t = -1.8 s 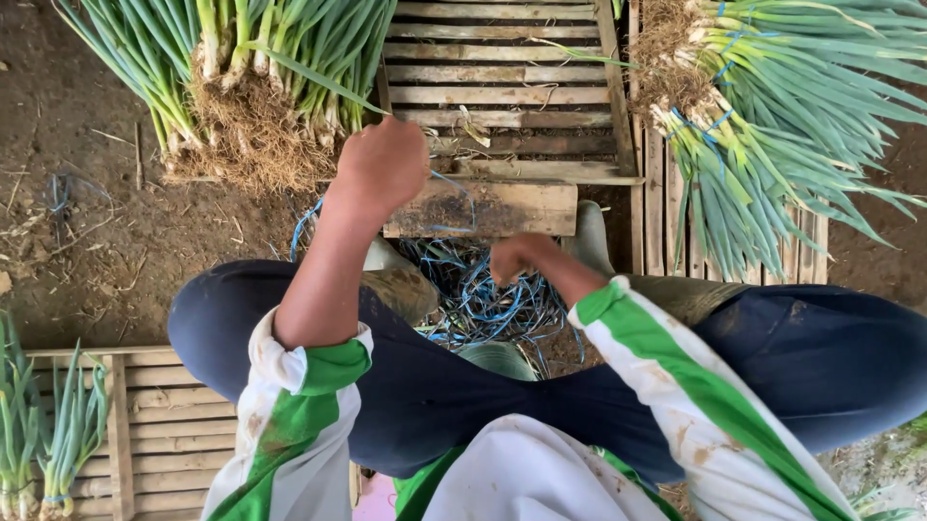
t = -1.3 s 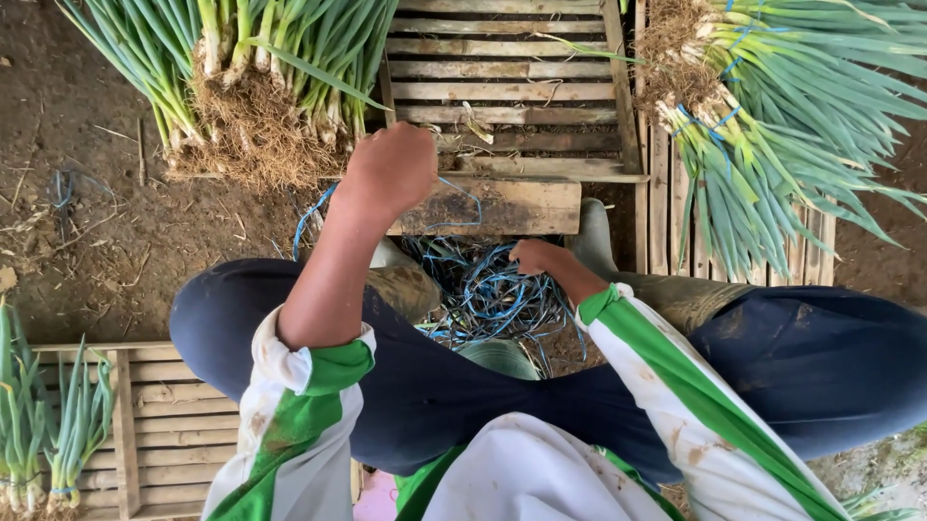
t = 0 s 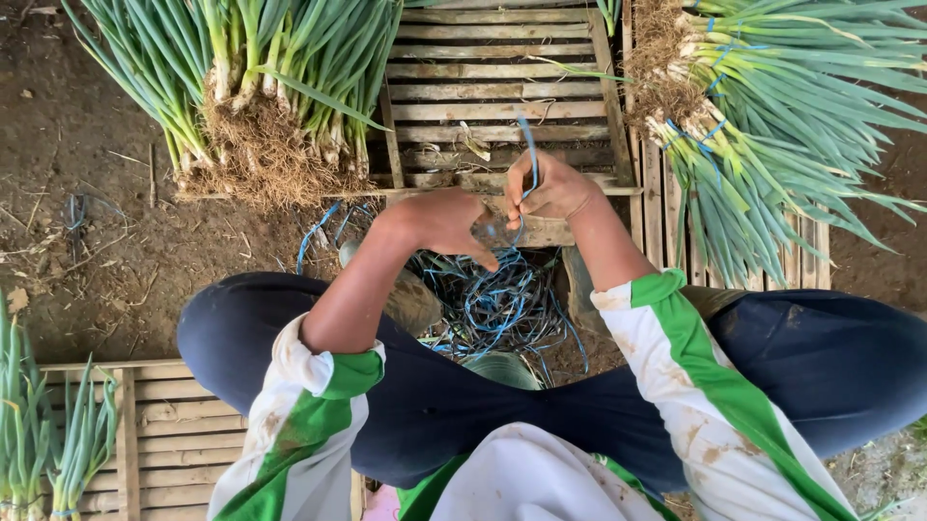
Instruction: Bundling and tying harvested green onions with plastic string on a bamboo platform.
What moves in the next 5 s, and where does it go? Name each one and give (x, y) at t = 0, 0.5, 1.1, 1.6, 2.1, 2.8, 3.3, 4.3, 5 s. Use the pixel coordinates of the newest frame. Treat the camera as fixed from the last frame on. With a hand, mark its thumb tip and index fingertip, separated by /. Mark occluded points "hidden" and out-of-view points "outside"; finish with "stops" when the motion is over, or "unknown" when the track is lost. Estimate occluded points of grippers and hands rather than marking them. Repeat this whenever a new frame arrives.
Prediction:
blue plastic string: (532, 177) (565, 142) (528, 148) (562, 156) (587, 143) (589, 160) (612, 192) (615, 198) (627, 216)
bunch of green onions: hidden hidden hidden hidden outside outside outside outside (430, 75)
left hand: (495, 271)/(478, 240) (507, 264)/(469, 270) (490, 267)/(466, 256) (391, 141)/(391, 146) (274, 106)/(240, 67) (284, 107)/(235, 71) (277, 93)/(235, 69) (303, 105)/(267, 99) (467, 160)/(453, 166)
right hand: (520, 220)/(517, 206) (561, 138)/(561, 136) (514, 102)/(513, 104) (599, 152)/(584, 165) (590, 159)/(590, 164) (595, 167)/(594, 178) (588, 169)/(604, 181) (588, 172)/(594, 180) (595, 194)/(601, 198)

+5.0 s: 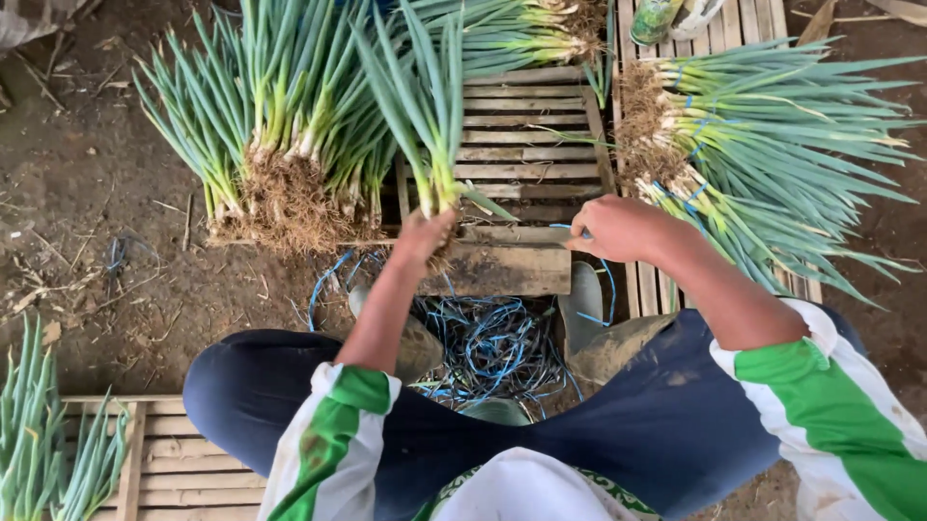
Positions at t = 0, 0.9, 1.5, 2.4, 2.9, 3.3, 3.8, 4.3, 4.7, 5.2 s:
blue plastic string: (604, 268) (575, 212) (557, 175) (552, 179) (556, 181) (562, 188) (581, 198) (601, 211) (596, 208) (586, 210)
bunch of green onions: (432, 145) (516, 205) (498, 226) (505, 241) (502, 242) (506, 243) stops
single green onion: hidden (428, 143) (428, 143) (428, 143) (428, 143) (428, 143) (428, 143) (431, 127) (441, 129) (517, 233)
left hand: (462, 216)/(452, 220) (533, 272)/(494, 259) (506, 298)/(481, 288) (518, 328)/(481, 313) (504, 309)/(484, 326) (496, 297)/(467, 314) (436, 204)/(422, 200) (424, 203)/(419, 187) (438, 199)/(439, 191) (498, 312)/(504, 296)
right hand: (573, 247)/(581, 251) (536, 234)/(533, 195) (555, 221)/(554, 190) (548, 227)/(555, 193) (553, 220)/(562, 193) (559, 224)/(567, 200) (576, 229)/(588, 217) (589, 238)/(602, 215) (582, 232)/(591, 208) (563, 228)/(579, 199)

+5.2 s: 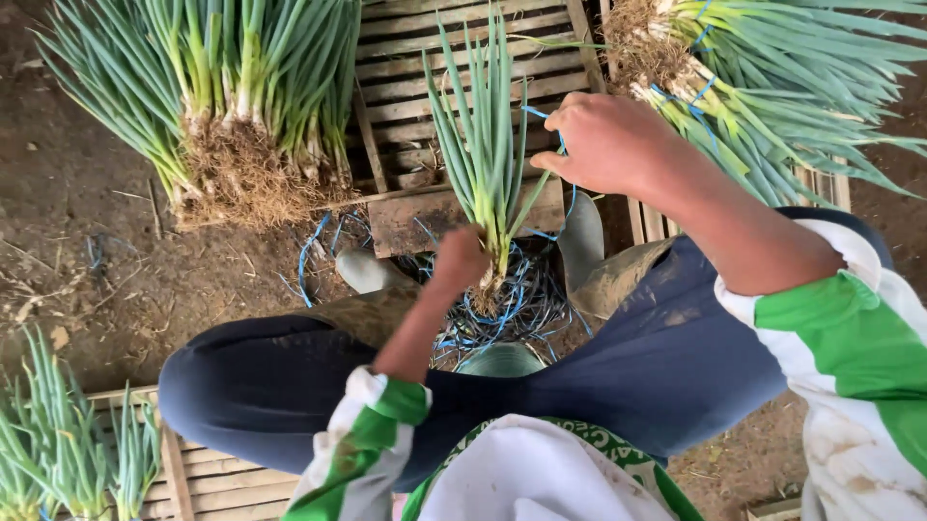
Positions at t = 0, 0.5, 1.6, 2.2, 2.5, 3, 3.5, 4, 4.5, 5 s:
blue plastic string: (559, 137) (559, 127) (559, 133) (581, 168) (582, 224) (510, 129) (503, 134) (495, 134) (488, 133) (508, 149)
bunch of green onions: (490, 174) (493, 179) (492, 182) (477, 180) (434, 118) (434, 115) (446, 133) (442, 127) (439, 134) (396, 125)
left hand: (483, 259)/(488, 241) (503, 274)/(510, 248) (531, 267)/(470, 243) (502, 252)/(488, 249) (463, 209)/(471, 198) (483, 232)/(480, 210) (485, 234)/(478, 207) (464, 218)/(452, 209) (475, 220)/(452, 204) (465, 218)/(450, 182)
right hand: (534, 164)/(550, 124) (541, 172)/(557, 129) (558, 175)/(567, 149) (568, 177)/(577, 162) (549, 196)/(541, 188) (472, 200)/(481, 183) (476, 203)/(478, 197) (481, 183)/(494, 185) (472, 211)/(485, 192) (498, 144)/(498, 144)

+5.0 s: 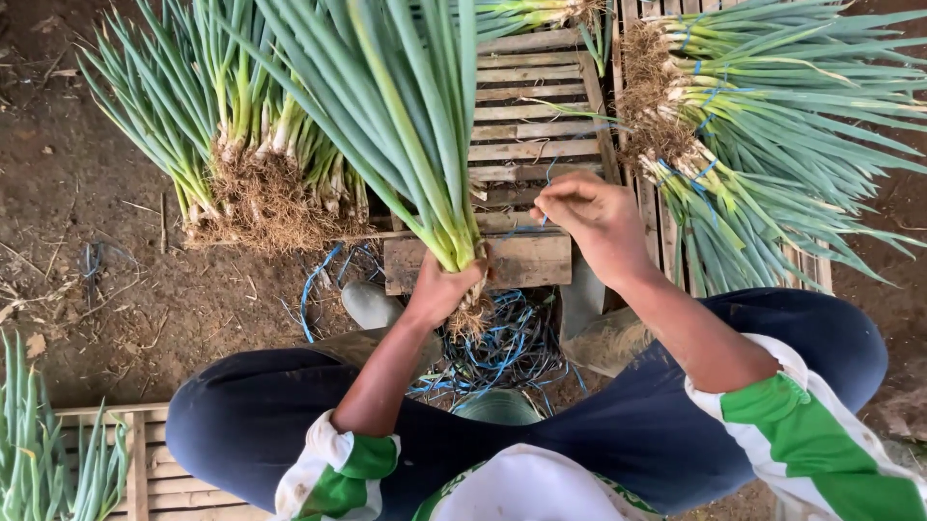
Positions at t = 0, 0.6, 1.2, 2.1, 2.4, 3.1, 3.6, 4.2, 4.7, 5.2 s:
blue plastic string: (545, 214) hidden hidden hidden hidden (482, 208) (506, 213) (532, 219) (529, 217) hidden
bunch of green onions: (427, 174) (519, 170) (532, 184) (516, 196) (521, 199) (534, 218) (518, 207) (479, 191) stops
left hand: (490, 270)/(477, 233) (513, 302)/(503, 273) (539, 310)/(506, 276) (521, 309)/(524, 298) (536, 313)/(533, 294) (530, 322)/(551, 320) (532, 296)/(536, 303) (509, 272)/(501, 268) (526, 281)/(506, 256) (515, 275)/(503, 244)
right hand: (536, 209)/(534, 208) (471, 277)/(487, 238) (485, 246)/(504, 229) (481, 261)/(500, 245) (488, 258)/(507, 235) (514, 267)/(508, 244) (506, 232)/(495, 209) (483, 267)/(504, 265) (494, 257)/(506, 256) (486, 252)/(502, 246)

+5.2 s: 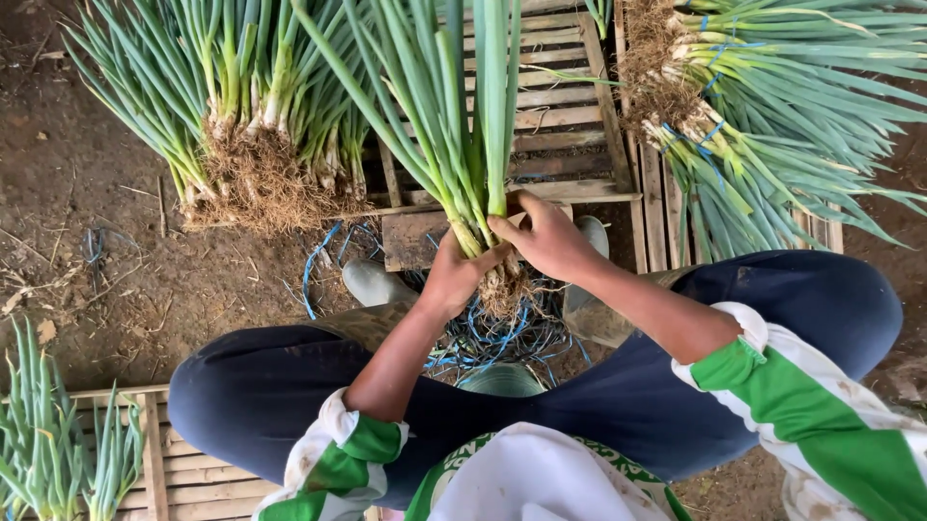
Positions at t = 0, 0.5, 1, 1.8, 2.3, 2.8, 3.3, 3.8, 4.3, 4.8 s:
blue plastic string: hidden hidden hidden hidden hidden hidden hidden hidden (469, 227) (488, 209)
bunch of green onions: (466, 159) (481, 160) (486, 154) (471, 157) (511, 161) (504, 171) (510, 168) (512, 166) (545, 161) (525, 155)
left hand: (511, 242)/(498, 213) (504, 241)/(494, 207) (493, 229)/(487, 216) (509, 254)/(481, 197) (525, 260)/(514, 213) (537, 285)/(530, 226) (538, 274)/(502, 233) (534, 280)/(538, 259) (552, 282)/(515, 249) (526, 282)/(508, 254)
right hand: (480, 220)/(498, 214) (514, 199)/(512, 199) (517, 188)/(514, 188) (490, 222)/(493, 205) (496, 217)/(514, 187) (496, 242)/(491, 233) (483, 245)/(501, 199) (475, 222)/(493, 192) (498, 209)/(542, 178) (479, 216)/(515, 181)

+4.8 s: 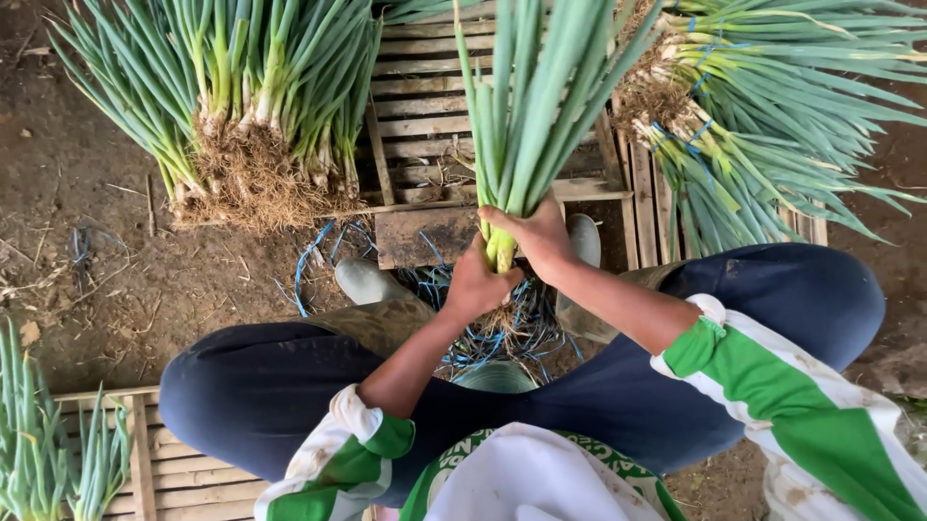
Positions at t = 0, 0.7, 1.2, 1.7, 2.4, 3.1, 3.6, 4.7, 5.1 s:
blue plastic string: (482, 206) (509, 181) (463, 182) (471, 186) (462, 204) (492, 228) (461, 205) (474, 193) (491, 213)
bunch of green onions: (519, 152) (460, 146) (534, 156) (525, 160) (512, 162) (539, 161) (494, 136) (442, 112) (450, 117)
left hand: (520, 278)/(502, 251) (487, 252)/(471, 221) (502, 280)/(474, 231) (506, 274)/(467, 212) (510, 265)/(467, 200) (523, 280)/(500, 224) (483, 269)/(453, 224) (479, 226)/(456, 205) (481, 226)/(469, 214)
right hand: (474, 212)/(509, 178) (512, 201)/(500, 201) (498, 218)/(496, 225) (548, 249)/(544, 252) (541, 286)/(536, 284) (493, 240)/(487, 233) (498, 245)/(486, 244) (492, 220)/(484, 218) (493, 214)/(486, 218)

